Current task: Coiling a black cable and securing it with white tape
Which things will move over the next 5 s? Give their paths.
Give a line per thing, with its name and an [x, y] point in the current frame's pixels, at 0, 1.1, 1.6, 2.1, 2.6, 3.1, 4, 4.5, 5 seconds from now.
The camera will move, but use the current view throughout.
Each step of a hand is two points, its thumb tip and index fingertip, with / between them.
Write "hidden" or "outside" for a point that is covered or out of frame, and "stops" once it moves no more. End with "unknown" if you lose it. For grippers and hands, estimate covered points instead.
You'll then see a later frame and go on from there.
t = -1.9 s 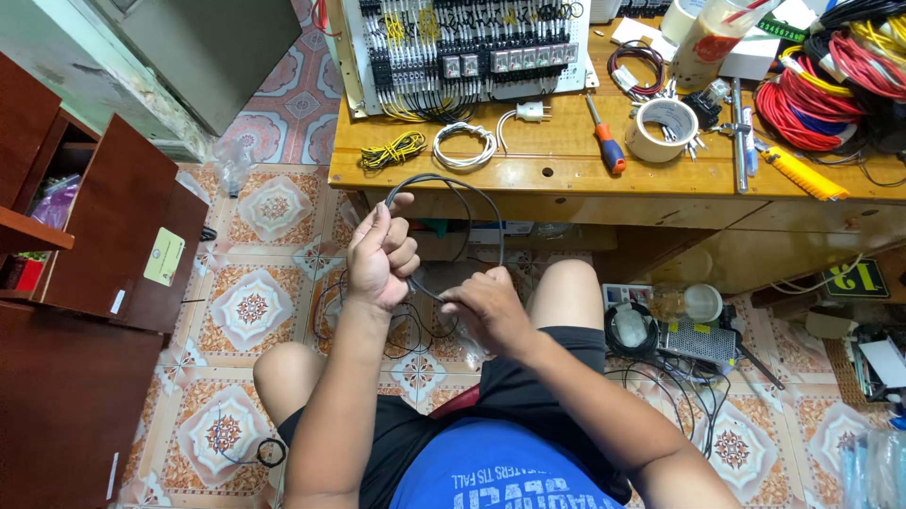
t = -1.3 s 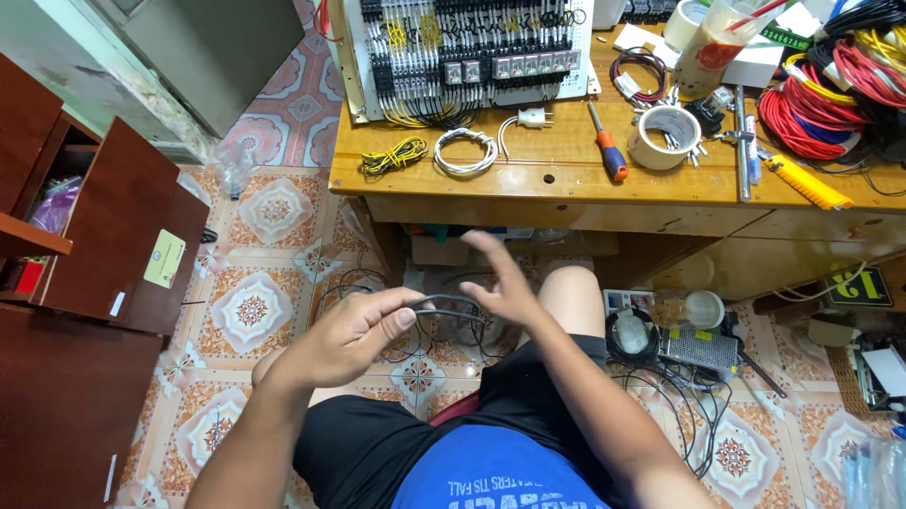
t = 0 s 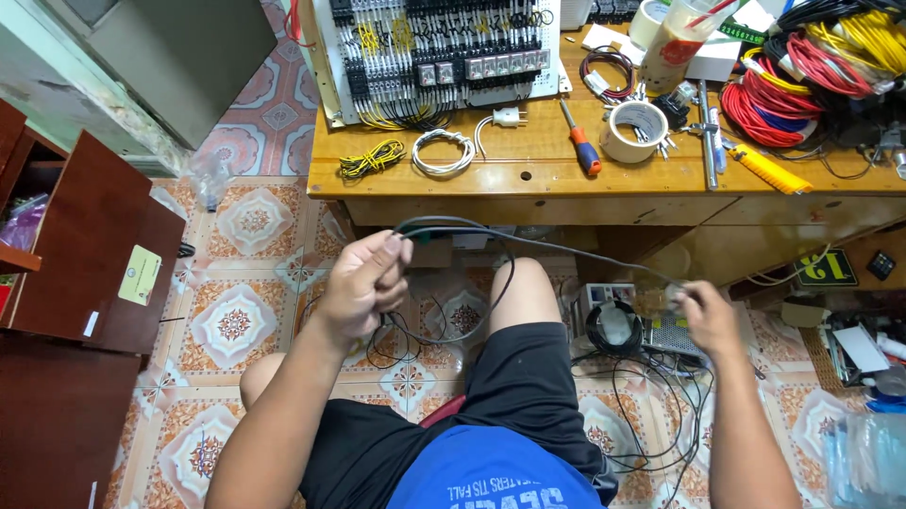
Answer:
black cable: [450, 276] [403, 258] [454, 287] [470, 253] [490, 275] [505, 281] [495, 258] [437, 219] [404, 196]
left hand: [395, 239]/[409, 261] [451, 263]/[455, 286] [499, 319]/[483, 334] [434, 190]/[439, 233] [470, 217]/[460, 250] [496, 213]/[486, 247] [416, 200]/[428, 240] [319, 186]/[348, 219] [297, 184]/[333, 211]
right hand: [679, 298]/[678, 287] [510, 336]/[533, 349] [519, 325]/[520, 316] [525, 247]/[534, 273] [555, 230]/[528, 216] [559, 235]/[572, 277] [560, 282]/[559, 285] [599, 306]/[592, 303] [623, 286]/[612, 295]

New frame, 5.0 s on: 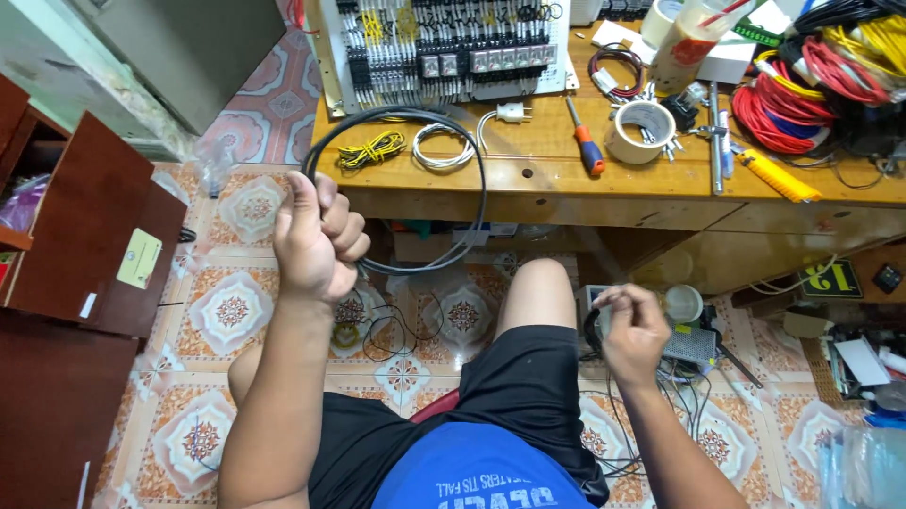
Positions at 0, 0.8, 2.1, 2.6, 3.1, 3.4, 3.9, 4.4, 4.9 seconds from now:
black cable: [399, 189] [489, 229] [489, 211] [499, 207] [489, 220] [508, 234] [499, 231] [490, 244] [489, 274]
left hand: [289, 173]/[325, 202] [478, 279]/[480, 270] [419, 258]/[447, 267] [454, 268]/[478, 278] [509, 300]/[502, 248] [504, 302]/[489, 255] [501, 288]/[516, 270] [503, 287]/[512, 307] [454, 280]/[475, 293]
right hand: [620, 290]/[609, 299] [520, 321]/[523, 333] [513, 297]/[512, 271] [535, 277]/[532, 273] [517, 281]/[508, 271] [536, 279]/[530, 254] [512, 282]/[520, 250] [495, 286]/[484, 263] [494, 325]/[499, 285]

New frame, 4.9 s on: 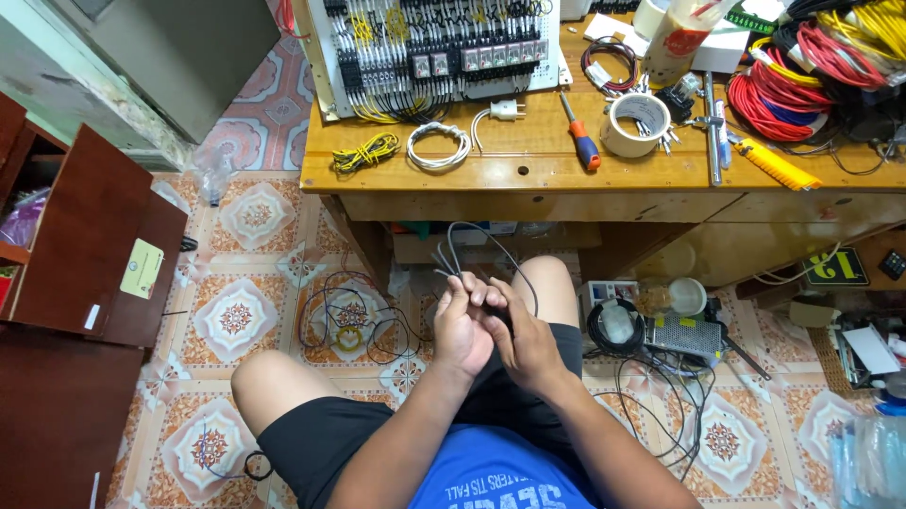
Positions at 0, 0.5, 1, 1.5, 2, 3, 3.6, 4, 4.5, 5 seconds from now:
black cable: [484, 269] [463, 277] [489, 291] [488, 303] [436, 255] [461, 294] [459, 350] [394, 302] [446, 255] [510, 304]
left hand: [450, 275]/[471, 287] [448, 271]/[468, 282] [500, 345]/[495, 310] [488, 290]/[483, 316] [390, 214]/[391, 252] [419, 253]/[412, 291] [396, 308]/[389, 346] [292, 289]/[304, 322] [395, 273]/[416, 298] [486, 304]/[483, 336]
right hand: [491, 319]/[495, 280] [496, 303]/[483, 299] [517, 293]/[505, 297] [518, 292]/[512, 254] [514, 288]/[525, 229] [579, 314]/[575, 292] [628, 263]/[632, 280] [691, 299]/[691, 293] [534, 372]/[554, 375] [504, 333]/[513, 306]

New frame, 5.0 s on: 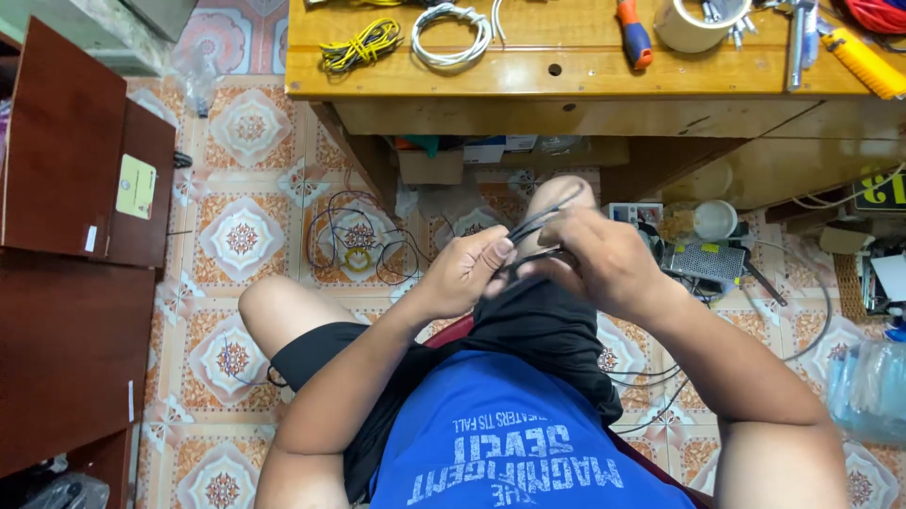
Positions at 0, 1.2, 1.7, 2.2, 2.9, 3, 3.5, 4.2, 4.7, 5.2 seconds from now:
black cable: [535, 238] [544, 275] [463, 214] [502, 227] [436, 178] [444, 172] [482, 133] [567, 236] [566, 258] [429, 218]
left hand: [508, 237]/[503, 271] [466, 234]/[464, 273] [355, 191]/[368, 232] [409, 203]/[415, 249] [322, 176]/[343, 225] [343, 181]/[364, 230] [459, 203]/[454, 229] [525, 253]/[520, 278] [533, 263]/[505, 305] [378, 210]/[388, 246]
right hand: [526, 269]/[539, 240] [585, 224]/[574, 236] [675, 234]/[668, 245] [656, 208]/[634, 223] [701, 228]/[706, 229] [714, 221]/[712, 224] [600, 287]/[594, 290] [582, 275]/[596, 262] [604, 223]/[613, 202] [601, 274]/[598, 274]

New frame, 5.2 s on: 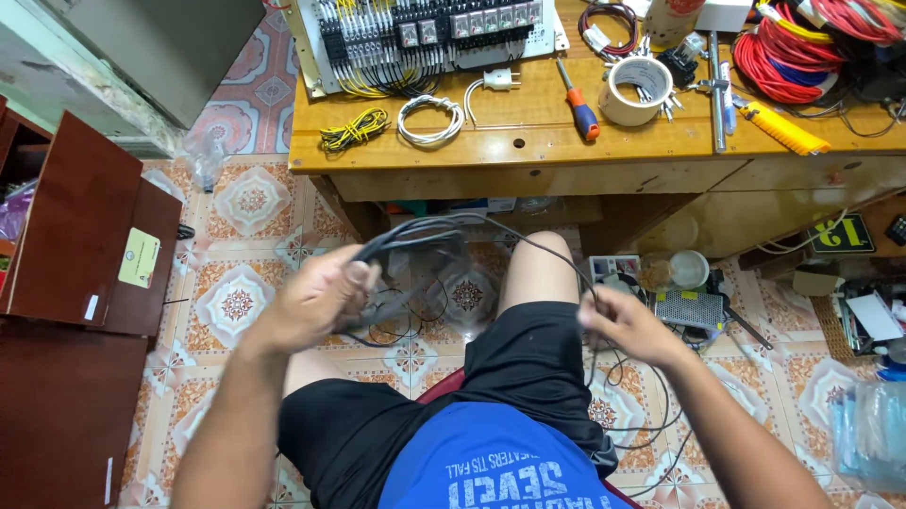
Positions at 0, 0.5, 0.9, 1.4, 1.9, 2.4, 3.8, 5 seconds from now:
black cable: [413, 271] [460, 349] [346, 274] [357, 251] [386, 207] [512, 277] [434, 256] [503, 279]
left hand: [365, 263]/[375, 296] [420, 356]/[405, 365] [290, 240]/[296, 278] [239, 222]/[266, 259] [302, 210]/[340, 231] [470, 282]/[479, 315] [318, 246]/[344, 277] [500, 301]/[499, 322]
right hand: [577, 318]/[575, 319] [648, 290]/[624, 294] [737, 321]/[712, 318] [739, 252]/[740, 244] [575, 326]/[583, 329] [507, 293]/[511, 321] [684, 285]/[683, 281] [504, 315]/[518, 305]

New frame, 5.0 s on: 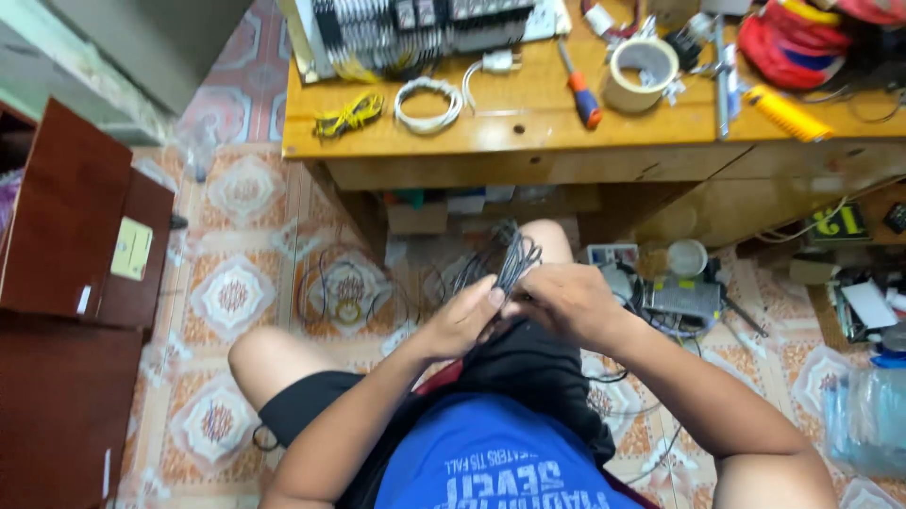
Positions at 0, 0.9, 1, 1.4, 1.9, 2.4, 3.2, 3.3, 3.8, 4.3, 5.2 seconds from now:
black cable: [504, 269] [502, 316] [494, 320] [453, 269] [411, 222] [487, 244] [531, 317] [530, 310] [492, 309] [447, 272] [413, 238]
left hand: [501, 291]/[500, 312] [476, 337]/[451, 338] [476, 335]/[452, 342] [355, 254]/[372, 290] [289, 232]/[324, 252] [489, 286]/[483, 270] [527, 320]/[509, 351] [525, 315]/[512, 349] [416, 283]/[421, 315] [343, 260]/[365, 291] [290, 252]/[327, 279]
right hand: [505, 305]/[519, 295] [684, 249]/[687, 247] [680, 219]/[682, 222] [641, 247]/[647, 256] [613, 290]/[600, 294] [514, 349]/[525, 346] [545, 324]/[551, 316] [545, 313]/[549, 299] [635, 240]/[626, 264] [665, 278]/[669, 285] [706, 242]/[704, 246]

